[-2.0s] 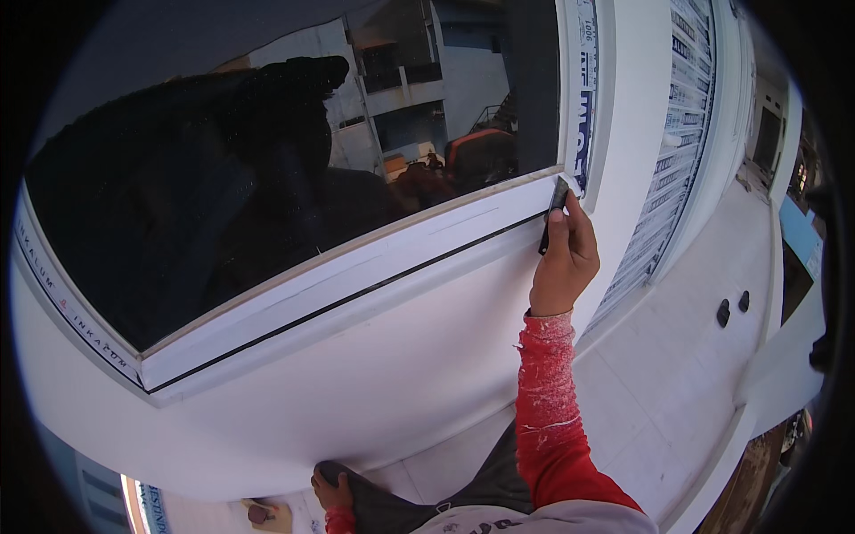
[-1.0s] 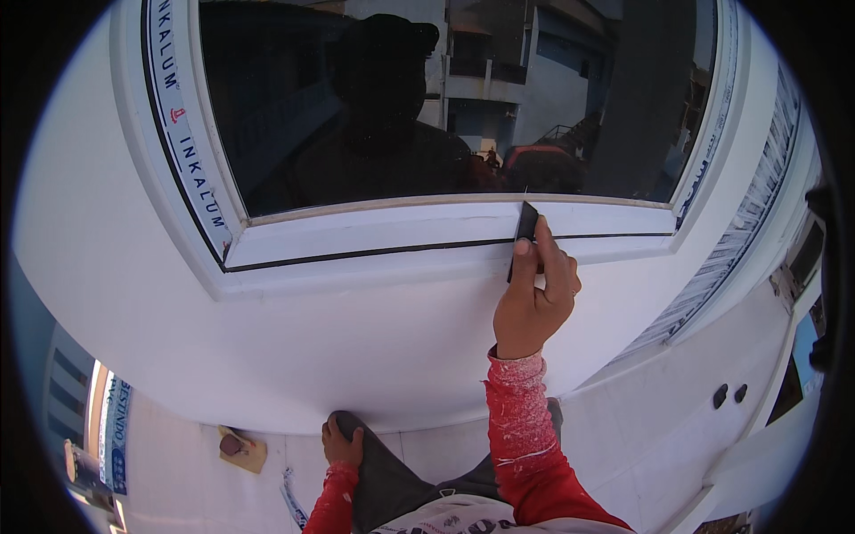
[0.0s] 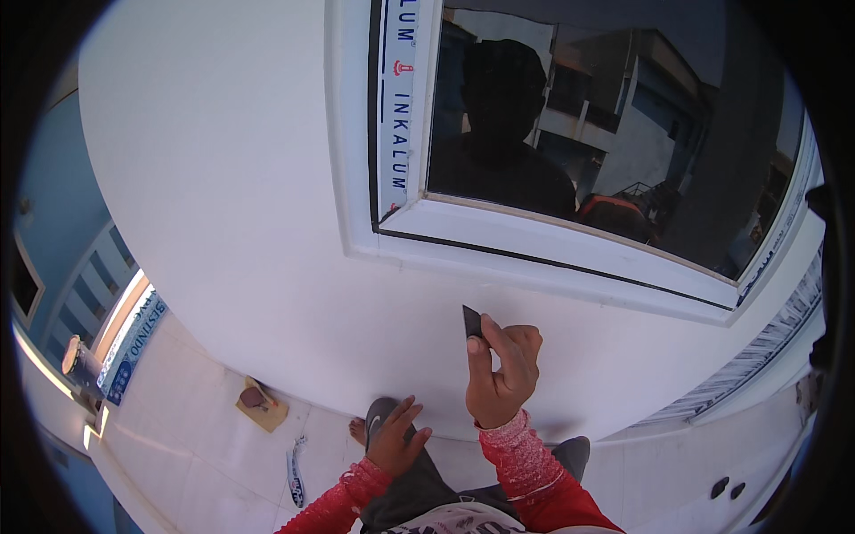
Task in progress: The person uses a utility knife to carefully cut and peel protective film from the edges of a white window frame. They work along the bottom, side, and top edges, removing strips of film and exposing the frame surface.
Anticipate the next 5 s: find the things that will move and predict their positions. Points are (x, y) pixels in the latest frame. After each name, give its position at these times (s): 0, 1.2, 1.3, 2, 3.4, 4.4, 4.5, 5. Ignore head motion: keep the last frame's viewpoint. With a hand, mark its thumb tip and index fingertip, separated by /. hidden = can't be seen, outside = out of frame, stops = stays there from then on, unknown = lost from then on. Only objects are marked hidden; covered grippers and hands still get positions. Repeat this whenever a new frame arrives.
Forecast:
black utility knife blade: (474, 334) (567, 464) (568, 463) (569, 462) (567, 464) (570, 470) (577, 475) (587, 460)
left hand: (429, 434)/(418, 407) (664, 309)/(641, 248) (675, 315)/(657, 255) (719, 370)/(699, 358) (644, 343)/(675, 284) (463, 488)/(453, 480) (453, 495)/(444, 488) (507, 482)/(499, 479)
right hand: (471, 341)/(479, 320) (564, 466)/(569, 458) (564, 466)/(569, 458) (567, 466)/(571, 458) (566, 465)/(568, 460) (570, 469)/(571, 467) (576, 470)/(576, 469) (588, 462)/(589, 462)

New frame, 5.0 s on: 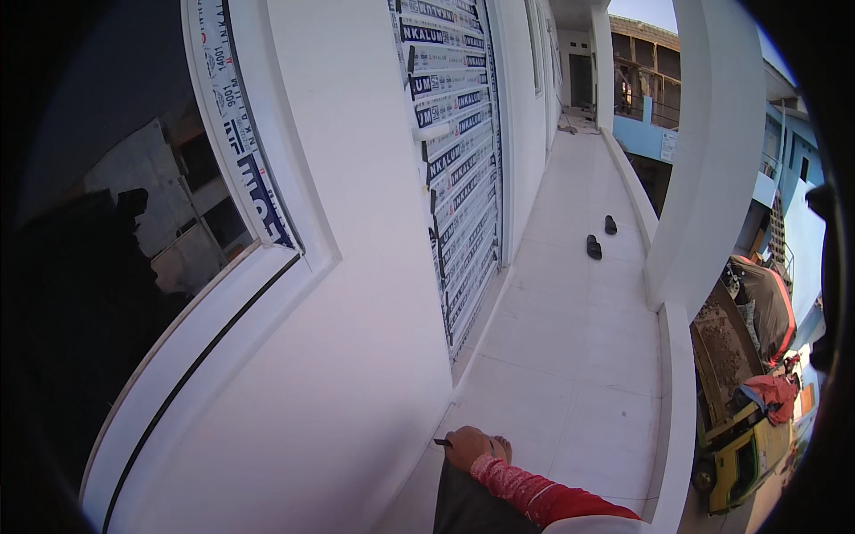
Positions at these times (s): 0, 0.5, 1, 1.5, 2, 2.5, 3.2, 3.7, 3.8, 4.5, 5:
black utility knife blade: (445, 442) (470, 426) (476, 383) (472, 380) (389, 290) (341, 273) (339, 276) (337, 275) (337, 275) (345, 267) (346, 263)
left hand: (434, 513)/(431, 514) (447, 498)/(446, 505) (436, 498)/(443, 505) (457, 516)/(458, 515) (362, 419)/(356, 413) (340, 336)/(331, 321) (324, 298)/(309, 303) (326, 291)/(308, 301) (326, 291)/(307, 300) (330, 287)/(307, 298) (332, 280)/(308, 296)
right hand: (446, 443)/(449, 438) (473, 428)/(481, 427) (478, 388)/(484, 385) (470, 381)/(468, 379) (404, 293)/(388, 276) (370, 272)/(343, 259) (366, 272)/(342, 262) (365, 271)/(341, 260) (365, 270)/(342, 260) (371, 267)/(350, 255) (379, 260)/(353, 248)

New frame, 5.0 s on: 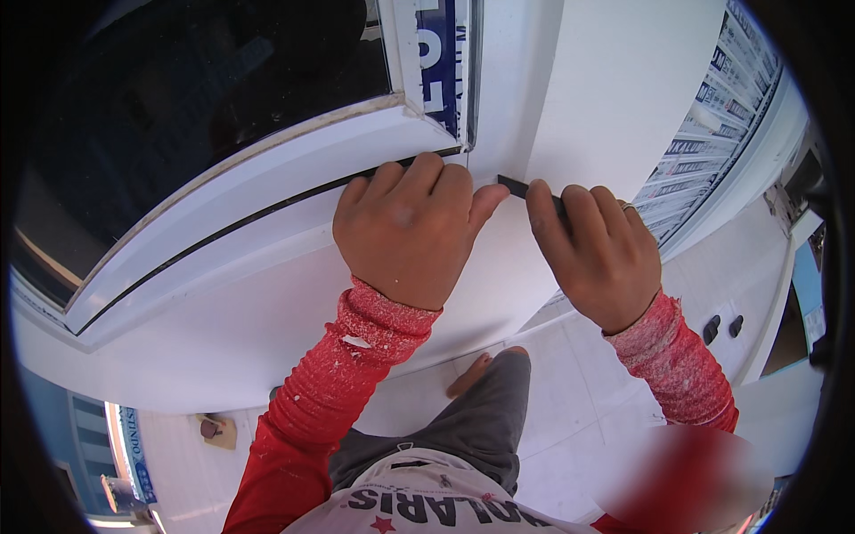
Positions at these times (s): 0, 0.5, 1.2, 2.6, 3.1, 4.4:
black utility knife blade: (524, 191) (512, 182) (580, 221) (456, 312) (384, 231) (438, 165)
left hand: (490, 199)/(445, 201) (485, 189)/(448, 194) (487, 222)/(474, 178) (437, 293)/(455, 249) (417, 198)/(406, 167) (424, 167)/(415, 162)
right hand: (565, 218)/(546, 183) (551, 220)/(551, 210) (576, 239)/(572, 233) (465, 313)/(440, 295) (486, 309)/(478, 300) (505, 351)/(506, 348)

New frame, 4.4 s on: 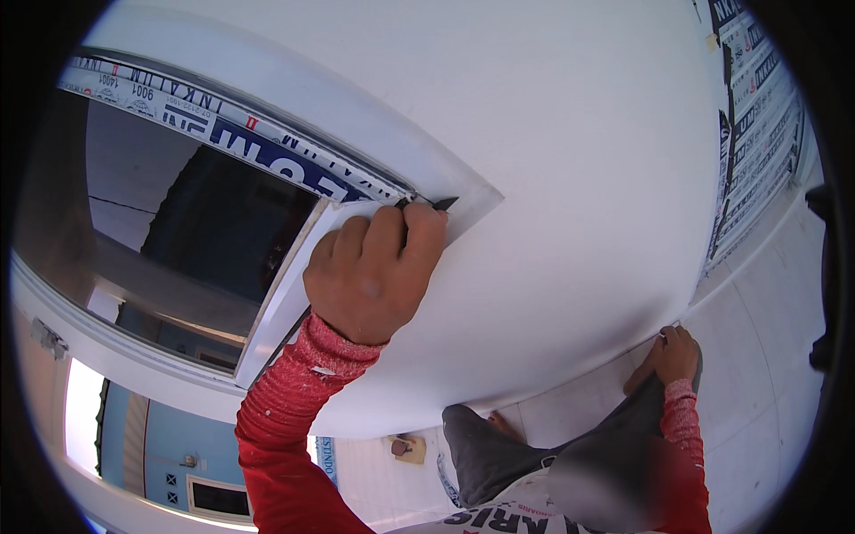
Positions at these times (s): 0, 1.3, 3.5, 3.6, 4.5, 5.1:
black utility knife blade: (436, 206) (431, 210) (454, 198) (448, 196) (446, 196) (460, 197)
left hand: (425, 213)/(405, 218) (428, 222)/(402, 228) (438, 209)/(422, 212) (436, 210)/(420, 212) (429, 215)/(417, 219) (457, 208)/(427, 223)

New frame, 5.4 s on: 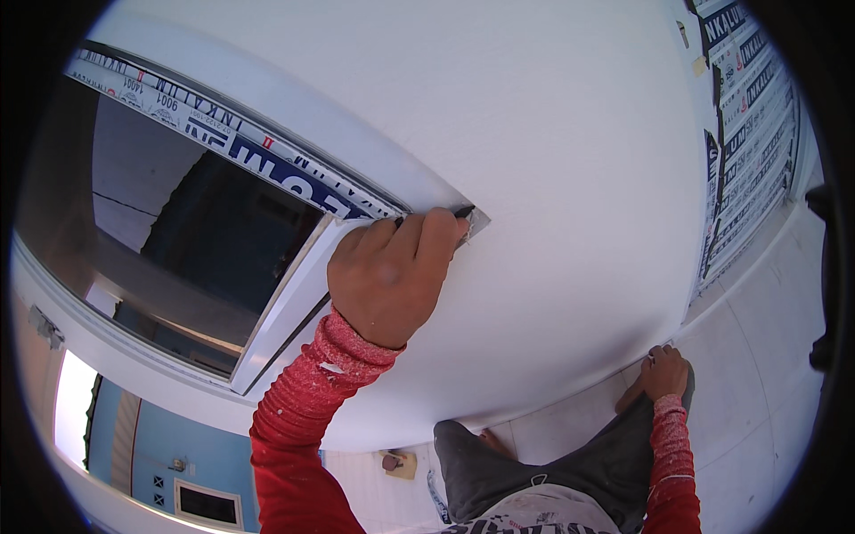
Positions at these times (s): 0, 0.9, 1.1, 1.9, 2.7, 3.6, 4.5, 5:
black utility knife blade: (460, 214) (437, 254) (425, 265) hidden (518, 435) (523, 438) (530, 426) (485, 436)
left hand: (455, 226)/(428, 237) (449, 259)/(438, 240) (451, 260)/(442, 239) (525, 436)/(535, 438) (519, 431)/(532, 432) (527, 434)/(540, 435) (499, 443)/(494, 423) (280, 414)/(268, 402)
right hand: (650, 360)/(655, 356) (650, 360)/(655, 356) (650, 359)/(656, 356) (464, 313)/(472, 252) (291, 419)/(269, 400) (361, 370)/(332, 353) (533, 431)/(535, 426) (492, 443)/(489, 433)

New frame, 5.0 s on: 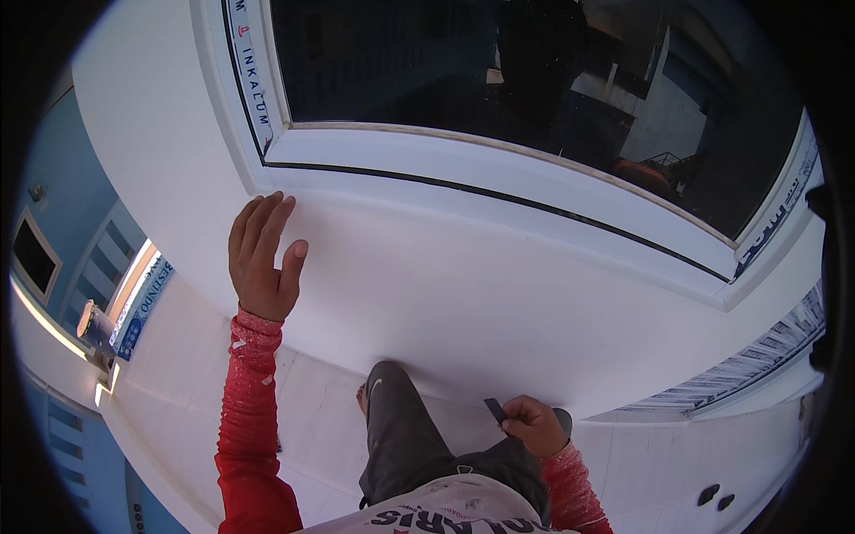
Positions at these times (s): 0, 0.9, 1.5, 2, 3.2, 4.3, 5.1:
black utility knife blade: (498, 414) (551, 257) (551, 257) (577, 346) (524, 433) hidden (553, 494)
left hand: (308, 241)/(292, 205) (291, 213)/(271, 190) (286, 209)/(269, 188) (354, 220)/(325, 194) (484, 264)/(439, 216) (691, 375)/(705, 330) (605, 424)/(598, 402)
right hand: (504, 424)/(504, 414) (577, 278)/(567, 252) (580, 281)/(571, 259) (588, 360)/(587, 343) (524, 437)/(525, 431) (535, 424)/(544, 415) (559, 504)/(556, 501)

